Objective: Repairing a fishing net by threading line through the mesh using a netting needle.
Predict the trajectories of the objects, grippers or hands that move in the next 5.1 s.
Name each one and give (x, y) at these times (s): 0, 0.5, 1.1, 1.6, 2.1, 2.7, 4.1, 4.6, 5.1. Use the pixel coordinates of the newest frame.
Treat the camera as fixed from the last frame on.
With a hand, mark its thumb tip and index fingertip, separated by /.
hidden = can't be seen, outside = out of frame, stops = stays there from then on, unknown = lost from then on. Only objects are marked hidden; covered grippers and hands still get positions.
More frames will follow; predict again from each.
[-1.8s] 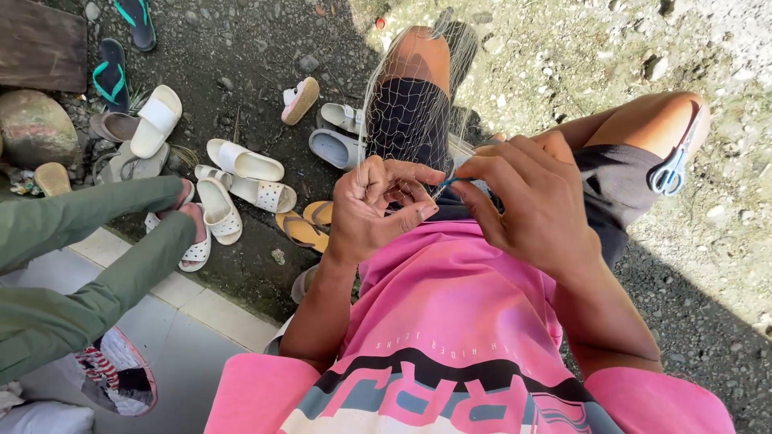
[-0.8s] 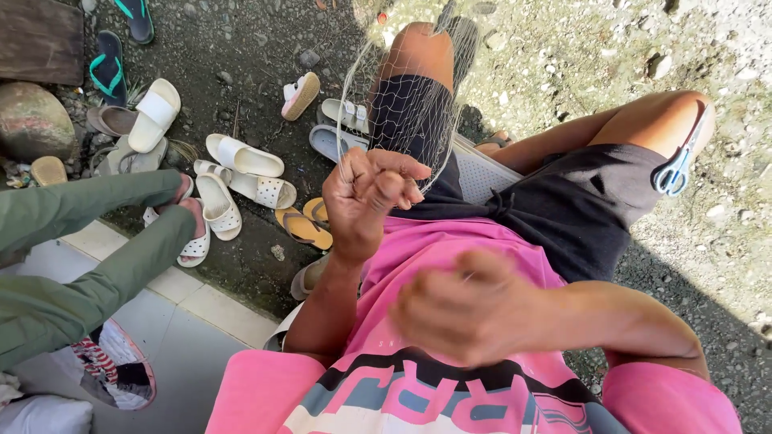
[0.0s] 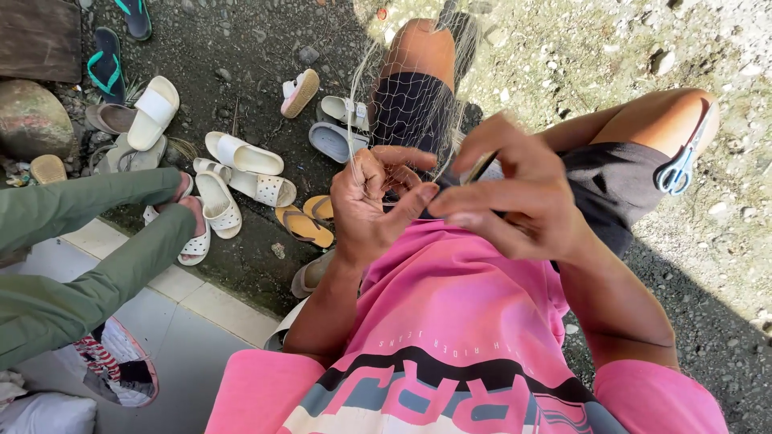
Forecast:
blue netting needle: (480, 169) (512, 227) (486, 273) (484, 188) (469, 193) (590, 181) (475, 259) (475, 266) (464, 200)
left hand: (427, 185)/(377, 194) (439, 189)/(381, 192) (445, 193)/(391, 205) (407, 202)/(380, 192) (445, 202)/(400, 208) (390, 172)/(375, 201) (435, 181)/(390, 199) (442, 198)/(394, 202) (447, 221)/(389, 210)
right hand: (470, 222)/(446, 213) (492, 223)/(489, 208) (438, 268)/(416, 247) (468, 196)/(452, 151) (454, 199)/(462, 184) (444, 193)/(461, 207) (453, 240)/(441, 222) (458, 285)/(425, 243) (481, 207)/(455, 185)

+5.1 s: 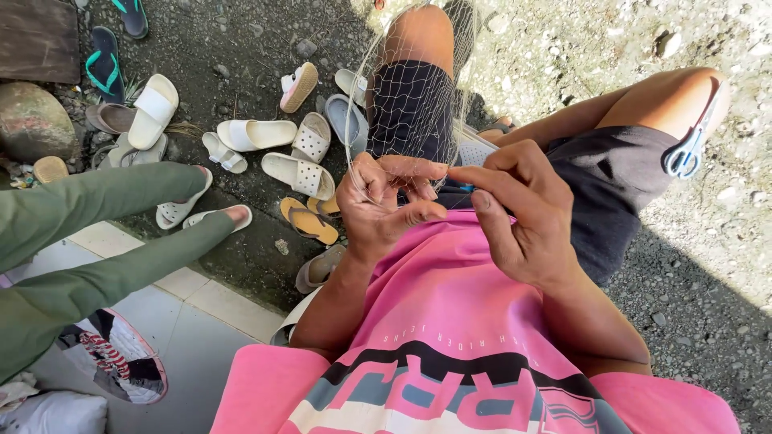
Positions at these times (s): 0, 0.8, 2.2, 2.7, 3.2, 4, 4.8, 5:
white mesh fishing net: (410, 90) (414, 87) (427, 84) (420, 81) (447, 64) (406, 84) (413, 93) (414, 91)
blue netting needle: (464, 187) (511, 260) (487, 157) (538, 202) (395, 211) (365, 194) (361, 212) (360, 208)
blue-handled scissors: (691, 142) (691, 142) (691, 142) (691, 142) (691, 142) (630, 161) (456, 171) (454, 168)
left hand: (448, 209)/(389, 200) (449, 188)/(396, 199) (427, 172)/(389, 173) (432, 166)/(394, 177) (440, 166)/(441, 155) (400, 172)/(379, 187) (411, 183)/(394, 205) (409, 180)/(394, 202)
right hand: (482, 193)/(455, 172) (468, 249)/(445, 243) (448, 146)/(448, 152) (522, 198)/(497, 158) (397, 222)/(386, 175) (661, 111)/(654, 108) (459, 176)/(449, 164) (462, 176)/(448, 164)

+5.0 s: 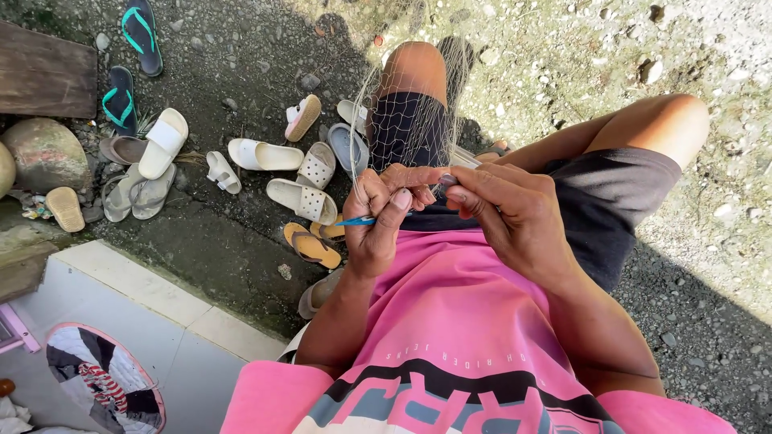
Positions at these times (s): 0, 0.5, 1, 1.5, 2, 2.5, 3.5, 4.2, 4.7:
blue netting needle: (361, 222) (360, 206) (364, 210) (356, 208) (361, 211) hidden hidden hidden (623, 288)
blue-handled scissors: (446, 182) (440, 181) (438, 177) (431, 187) (433, 184) (432, 180) (671, 111) (665, 163) (665, 163)
left hand: (406, 194)/(392, 216) (394, 179)/(379, 205) (399, 181)/(381, 208) (391, 180)/(374, 205) (397, 181)/(382, 205) (406, 182)/(390, 212) (402, 172)/(387, 191) (405, 172)/(386, 188) (405, 191)/(375, 193)
right hand: (454, 189)/(441, 178) (443, 186)/(438, 182) (440, 179)/(432, 173) (429, 192)/(431, 189) (430, 191)/(430, 181) (442, 185)/(439, 178) (670, 109)/(667, 113) (394, 190)/(396, 165) (601, 294)/(640, 267)

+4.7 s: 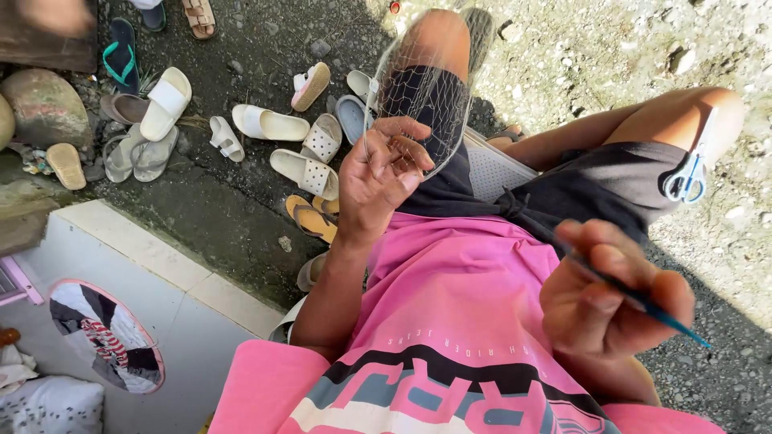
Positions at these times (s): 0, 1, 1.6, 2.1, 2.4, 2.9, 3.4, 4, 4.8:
white mesh fishing net: (420, 87) (432, 93) (428, 96) (427, 97) (425, 98) (433, 103) (458, 108) stops
blue netting needle: (632, 295) (470, 152) (471, 200) (466, 207) (472, 207) (500, 195) (531, 186) (526, 173) (486, 178)
left hand: (411, 176)/(379, 176) (438, 191)/(389, 182) (400, 133)/(381, 157) (402, 150)/(383, 162) (431, 164)/(389, 164) (442, 182)/(401, 162) (447, 166)/(448, 168) (417, 166)/(426, 185) (418, 187)/(422, 197)
right hand: (607, 299)/(653, 276) (468, 149)/(477, 146) (445, 183)/(451, 178) (446, 184)/(453, 180) (445, 196)/(454, 179) (465, 191)/(461, 177) (482, 182)/(483, 186) (504, 187)/(503, 155) (455, 203)/(453, 187)

